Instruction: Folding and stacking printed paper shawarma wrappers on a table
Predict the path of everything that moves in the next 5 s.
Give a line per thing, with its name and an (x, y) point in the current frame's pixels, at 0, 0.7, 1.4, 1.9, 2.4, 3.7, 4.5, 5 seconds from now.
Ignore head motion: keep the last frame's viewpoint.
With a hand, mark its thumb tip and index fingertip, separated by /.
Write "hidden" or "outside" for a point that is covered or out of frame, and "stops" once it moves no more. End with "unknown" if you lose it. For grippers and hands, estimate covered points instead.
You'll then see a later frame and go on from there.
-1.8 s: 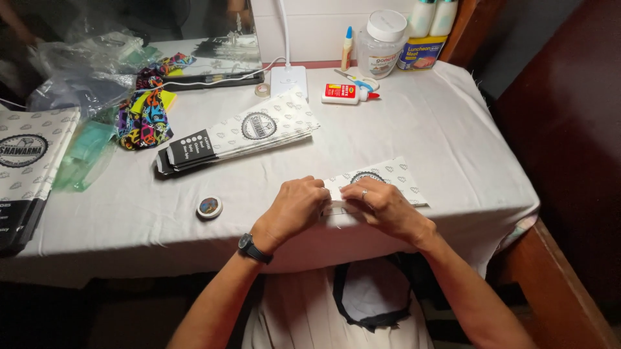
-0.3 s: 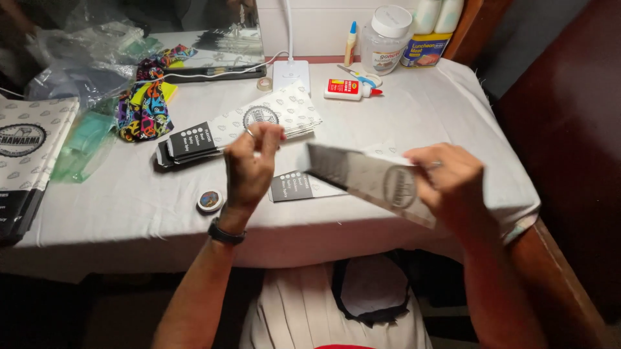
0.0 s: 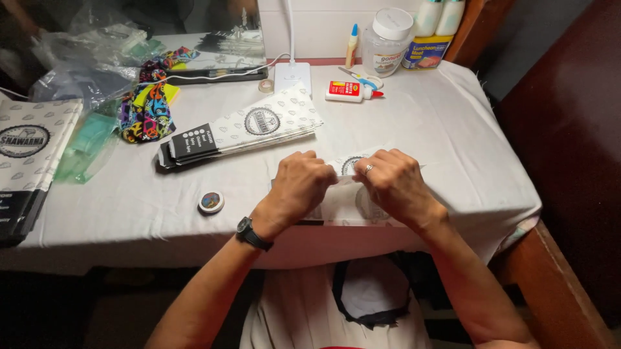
bundle of folded shawarma wrappers: (347, 197) (362, 216) (377, 112) (332, 165) (335, 175) (335, 178) (342, 194) (339, 196)
left hand: (336, 179)/(328, 182) (321, 144)/(312, 140) (328, 181)/(321, 178) (306, 191)/(303, 146) (314, 199)/(324, 150) (325, 213)/(305, 170) (322, 190)/(319, 193) (326, 194)/(319, 189)
right hand: (355, 170)/(359, 169) (377, 222)/(372, 224) (405, 119)/(392, 107) (347, 200)/(333, 145) (352, 202)/(334, 151) (385, 157)/(395, 131) (368, 175)/(365, 167) (335, 195)/(340, 182)

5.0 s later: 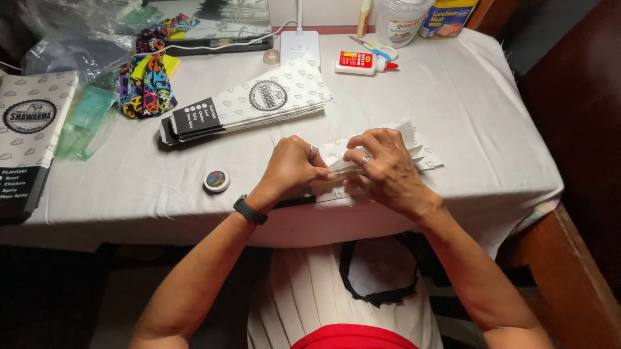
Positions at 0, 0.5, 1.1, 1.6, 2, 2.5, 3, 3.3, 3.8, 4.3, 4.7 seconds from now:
bundle of folded shawarma wrappers: (347, 177) (353, 191) (398, 258) (381, 241) (394, 219) (456, 140) (468, 151) stops
black and white shawarma wrapper: hidden (346, 132) (359, 155) (360, 158) (355, 153) stops
left hand: (333, 174)/(326, 169) (321, 120)/(317, 117) (352, 166)/(332, 164) (358, 180)/(353, 182) (339, 179)/(334, 159) (356, 178)/(350, 158) (352, 163)/(349, 165) (328, 179)/(330, 171) (334, 179)/(325, 165) (319, 167)/(327, 170) (326, 179)/(328, 175)
right hand: (343, 176)/(349, 162) (367, 203)/(373, 213) (414, 264)/(416, 265) (406, 219)/(404, 222) (412, 208)/(421, 211) (463, 139)/(477, 143) (355, 203)/(360, 174) (357, 205)/(362, 176) (356, 204)/(359, 175) (356, 205)/(358, 171) (380, 172)/(381, 161)

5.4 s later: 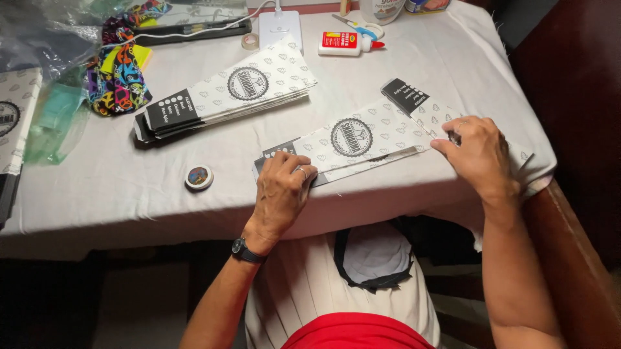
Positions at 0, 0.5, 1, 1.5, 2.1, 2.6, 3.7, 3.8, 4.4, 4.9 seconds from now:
bundle of folded shawarma wrappers: (454, 131) (491, 68) (385, 202) (360, 192) (368, 244) (376, 243) (361, 226) (362, 224) (368, 244) (379, 302)
black and white shawarma wrapper: hidden hidden hidden hidden (345, 121) (349, 145) (347, 144) (347, 144) (347, 144) hidden
black and white shawarma wrapper: hidden hidden hidden hidden hidden hidden hidden hidden (363, 172) (349, 146)
left hand: (314, 170)/(311, 174) (340, 141)/(336, 132) (366, 182)/(359, 182) (350, 175)/(340, 166) (313, 91)/(295, 91) (348, 170)/(332, 153) (362, 216)/(356, 211) (361, 215)/(355, 210) (328, 145)/(329, 149) (335, 141)/(323, 146)
right hand: (434, 145)/(445, 128) (546, 73)/(522, 87) (396, 152)/(399, 166) (363, 166)/(367, 153) (388, 308)/(390, 294) (405, 227)/(399, 239) (375, 204)/(375, 198) (373, 208)/(375, 198) (382, 256)/(394, 253) (395, 285)/(405, 292)

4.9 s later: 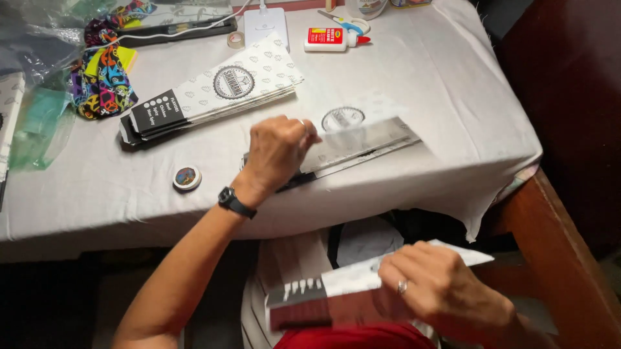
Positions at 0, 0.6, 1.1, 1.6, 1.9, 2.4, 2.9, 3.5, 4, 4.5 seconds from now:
bundle of folded shawarma wrappers: (364, 289) (354, 224) (349, 223) (357, 269) (364, 285) (359, 220) (351, 228) (364, 294) (364, 224) (356, 230)
black and white shawarma wrapper: hidden hidden hidden (331, 134) (337, 123) (334, 139) (334, 139) hidden hidden hidden
black and white shawarma wrapper: hidden hidden hidden hidden hidden hidden hidden (346, 122) (334, 136) (334, 136)
left hand: (322, 135)/(310, 140) (339, 208)/(337, 212) (342, 211)/(340, 209) (305, 98)/(292, 94) (309, 119)/(300, 126) (358, 228)/(343, 221) (345, 216)/(342, 213) (322, 103)/(296, 113) (372, 237)/(352, 220) (343, 218)/(340, 217)
right hand: (381, 273)/(392, 279) (368, 204)/(363, 191) (357, 209)/(364, 194) (388, 303)/(393, 305) (380, 279)/(391, 289) (380, 206)/(381, 218) (370, 207)/(368, 204) (394, 288)/(400, 307) (383, 218)/(385, 227) (371, 218)/(365, 207)

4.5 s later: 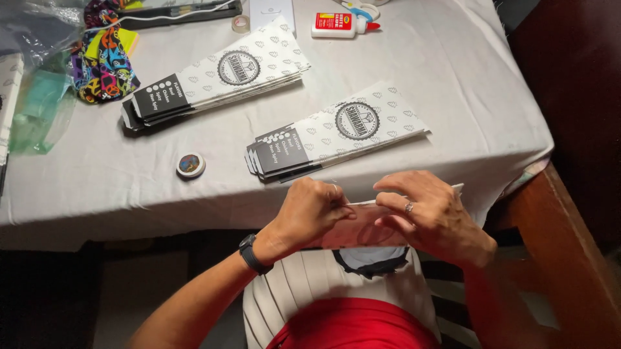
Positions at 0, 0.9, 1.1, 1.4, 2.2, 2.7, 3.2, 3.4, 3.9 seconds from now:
bundle of folded shawarma wrappers: (361, 223) (358, 235) (340, 215) (330, 264) (327, 250) (355, 294) (355, 282) (360, 242) (345, 239)
black and white shawarma wrapper: hidden hidden (388, 269) (376, 110) (335, 129) hidden hidden hidden hidden
left hand: (348, 211)/(345, 210) (348, 208)/(334, 214) (317, 216)/(311, 211) (300, 233)/(302, 234) (324, 240)/(322, 238) (321, 98)/(298, 109) (352, 155)/(329, 138) (369, 236)/(354, 220) (348, 222)/(345, 218)
right hand: (377, 211)/(371, 200) (378, 225)/(393, 217) (437, 276)/(437, 268) (445, 76)/(425, 79) (343, 225)/(356, 219) (384, 343)/(420, 347) (382, 270)/(395, 274) (388, 221)/(384, 223) (370, 216)/(372, 214)

